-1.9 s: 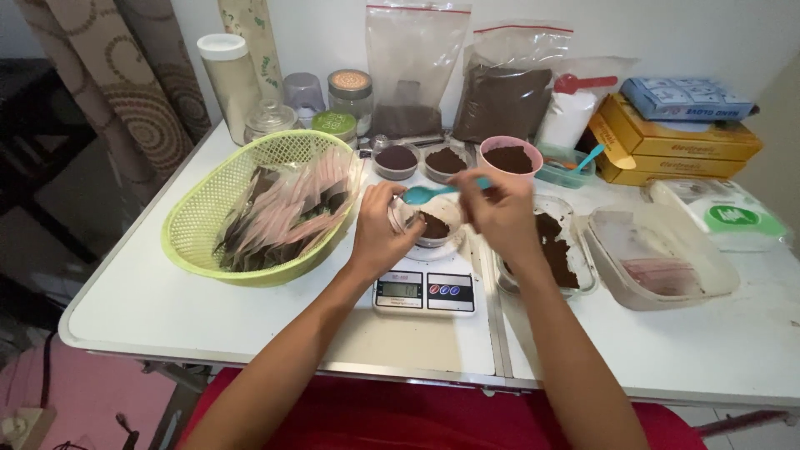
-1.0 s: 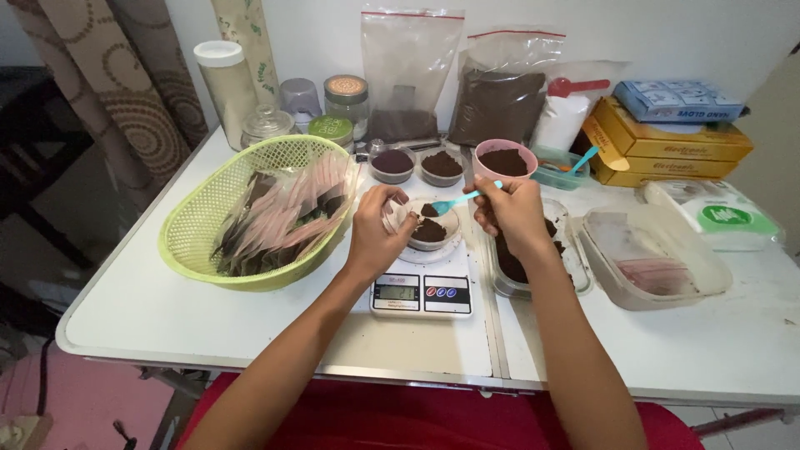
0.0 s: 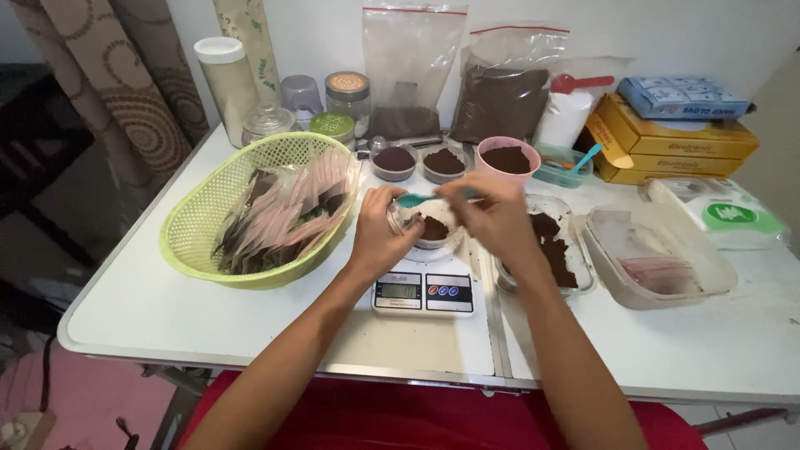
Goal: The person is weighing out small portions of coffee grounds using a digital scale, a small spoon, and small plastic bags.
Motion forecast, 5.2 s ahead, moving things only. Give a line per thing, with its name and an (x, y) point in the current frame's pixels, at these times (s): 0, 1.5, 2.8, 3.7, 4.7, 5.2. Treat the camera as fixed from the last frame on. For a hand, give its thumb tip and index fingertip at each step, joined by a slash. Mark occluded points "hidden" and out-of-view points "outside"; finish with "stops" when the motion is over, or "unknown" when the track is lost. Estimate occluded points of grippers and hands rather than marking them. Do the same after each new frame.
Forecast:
small teal plastic spoon: (436, 198) (471, 186) (443, 213) (448, 218) (447, 212) (460, 212)
left hand: (418, 219)/(407, 202) (415, 217)/(409, 202) (415, 219)/(412, 203) (404, 212)/(411, 196) stops
right hand: (443, 188)/(438, 191) (489, 163)/(478, 178) (450, 212)/(445, 210) (454, 222)/(450, 209) (442, 216)/(442, 205) (458, 186)/(470, 216)

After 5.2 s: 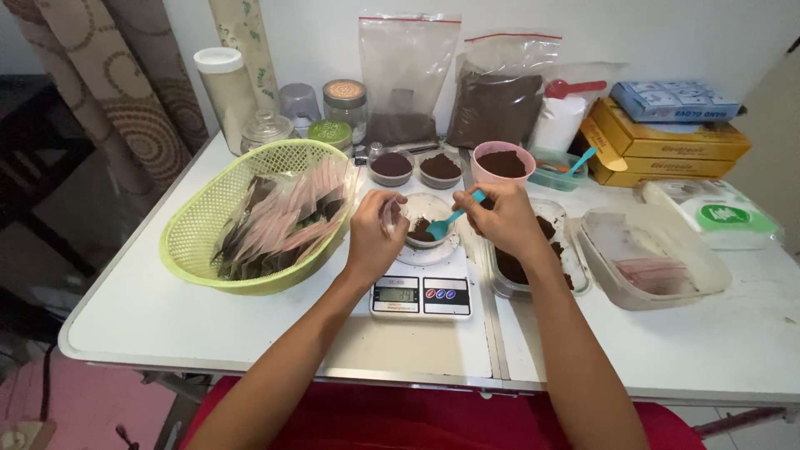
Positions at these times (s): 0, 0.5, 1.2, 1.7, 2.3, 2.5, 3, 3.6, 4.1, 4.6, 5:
small teal plastic spoon: (456, 215) (461, 205) (418, 216) (453, 207) (441, 224) (443, 204) (442, 220) (449, 201) (456, 204) (449, 213) (451, 221)
left hand: (397, 218)/(403, 202) (405, 219)/(404, 207) (417, 225)/(411, 209) (404, 221)/(410, 210) (403, 212)/(408, 204) (407, 213)/(410, 206) (408, 214)/(410, 206) (409, 214)/(409, 205) (409, 212)/(408, 204) (407, 212)/(408, 202) (399, 215)/(405, 205)
right hand: (453, 190)/(465, 219) (471, 182)/(467, 197) (417, 210)/(415, 214) (464, 207)/(459, 203) (445, 228)/(442, 217) (446, 210)/(444, 203) (444, 222)/(442, 217) (459, 208)/(456, 203) (457, 208)/(455, 201) (443, 206)/(442, 211) (458, 205)/(459, 218)

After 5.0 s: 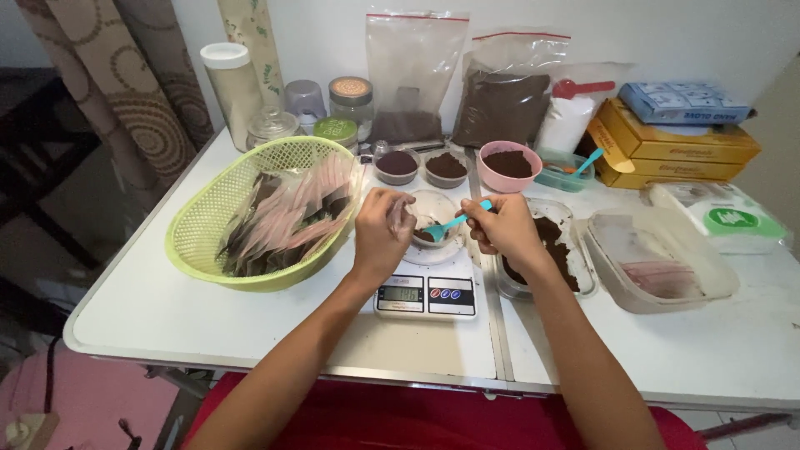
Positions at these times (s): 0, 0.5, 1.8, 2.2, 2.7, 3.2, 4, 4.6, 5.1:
small teal plastic spoon: (458, 220) (473, 198) (451, 203) (448, 201) (442, 218) (443, 220) (441, 213) (445, 210) (451, 199)
small clear plastic weighing cup: (431, 220) (431, 223) (432, 222) (430, 217) (429, 218) (432, 211) (430, 203) (429, 197) (427, 197)
right hand: (464, 204)/(466, 218) (484, 183)/(480, 194) (455, 208)/(454, 199) (451, 208)/(448, 201) (438, 223)/(437, 220) (441, 225)/(441, 219) (443, 220)/(440, 214) (450, 219)/(446, 213) (453, 205)/(450, 202)

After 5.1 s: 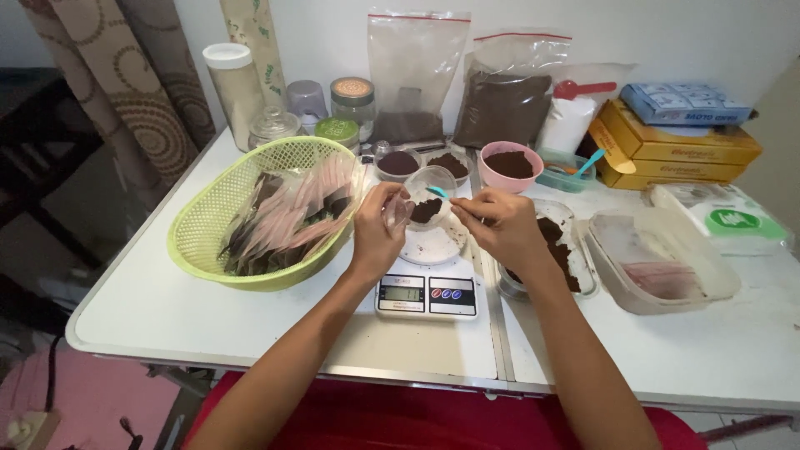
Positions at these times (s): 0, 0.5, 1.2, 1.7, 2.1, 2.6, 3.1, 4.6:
small teal plastic spoon: (452, 200) (448, 225) (453, 221) (466, 207) (467, 196) (448, 210) (442, 211) (443, 222)
small clear plastic weighing cup: (429, 198) (429, 201) (430, 207) (433, 216) (433, 219) (433, 219) (433, 219) (434, 208)
left hand: (409, 202)/(407, 196) (410, 205)/(410, 198) (406, 206)/(404, 201) (409, 214)/(406, 206) (410, 213)/(406, 204) (416, 217)/(411, 205) (417, 222)/(407, 205) (409, 209)/(403, 203)
right hand: (454, 206)/(452, 203) (446, 230)/(443, 231) (458, 218)/(456, 219) (477, 200)/(473, 207) (483, 191)/(478, 197) (460, 203)/(455, 206) (449, 204)/(448, 204) (448, 230)/(441, 224)

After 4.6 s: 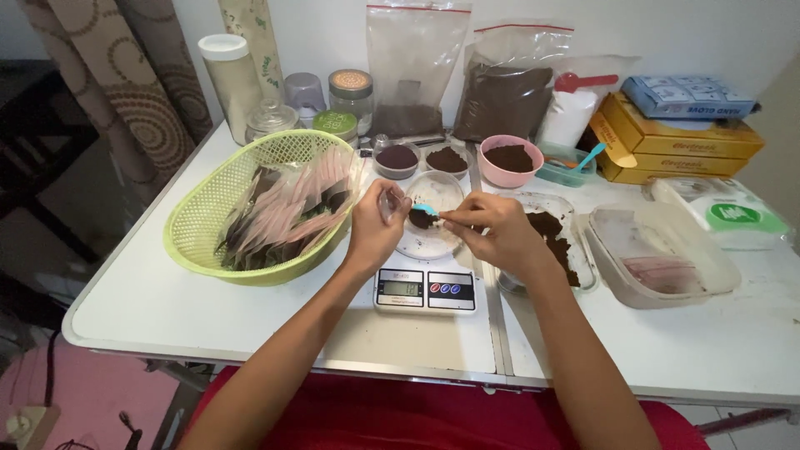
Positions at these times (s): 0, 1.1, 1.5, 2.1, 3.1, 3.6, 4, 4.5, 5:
small teal plastic spoon: (441, 216) (445, 205) (450, 208) (446, 220) (457, 207) (466, 205) (471, 202) (474, 193) (464, 193)
right hand: (446, 224)/(440, 218) (451, 213)/(445, 210) (454, 215)/(450, 211) (446, 228)/(441, 226) (468, 203)/(460, 204) (478, 193)/(470, 198) (485, 189)/(475, 195) (493, 180)/(479, 188) (483, 182)/(469, 189)

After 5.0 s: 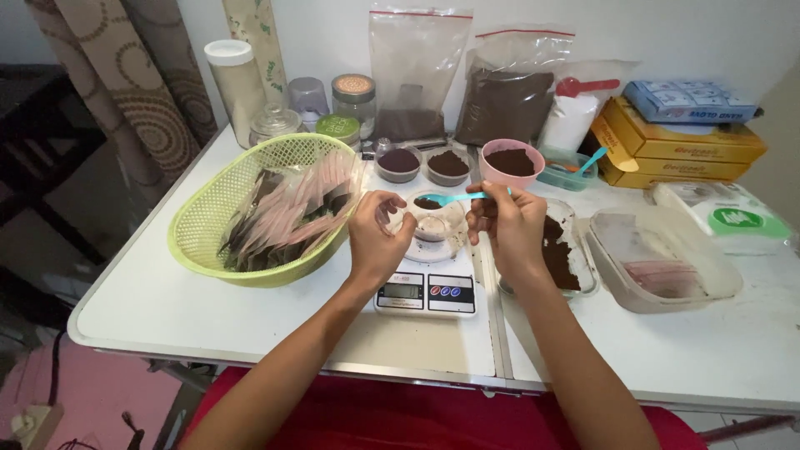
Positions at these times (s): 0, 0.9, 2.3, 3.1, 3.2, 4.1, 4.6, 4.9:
small teal plastic spoon: (464, 196) (419, 220) (440, 220) (451, 198) (456, 205) (452, 220) (459, 219) (467, 209)
small clear plastic weighing cup: (432, 217) (432, 217) (431, 204) (431, 199) (430, 197) (434, 206) (436, 223) (436, 223)
left hand: (408, 216)/(404, 207) (412, 226)/(408, 209) (392, 212)/(401, 203) (398, 213)/(401, 208) (398, 215)/(402, 208) (418, 207)/(412, 203) (406, 213)/(397, 208) (410, 219)/(407, 205)
right hand: (482, 185)/(468, 192) (419, 222)/(411, 216) (446, 227)/(439, 221) (451, 209)/(446, 204) (453, 210)/(450, 207) (457, 218)/(453, 216) (470, 217)/(466, 218) (478, 201)/(474, 205)

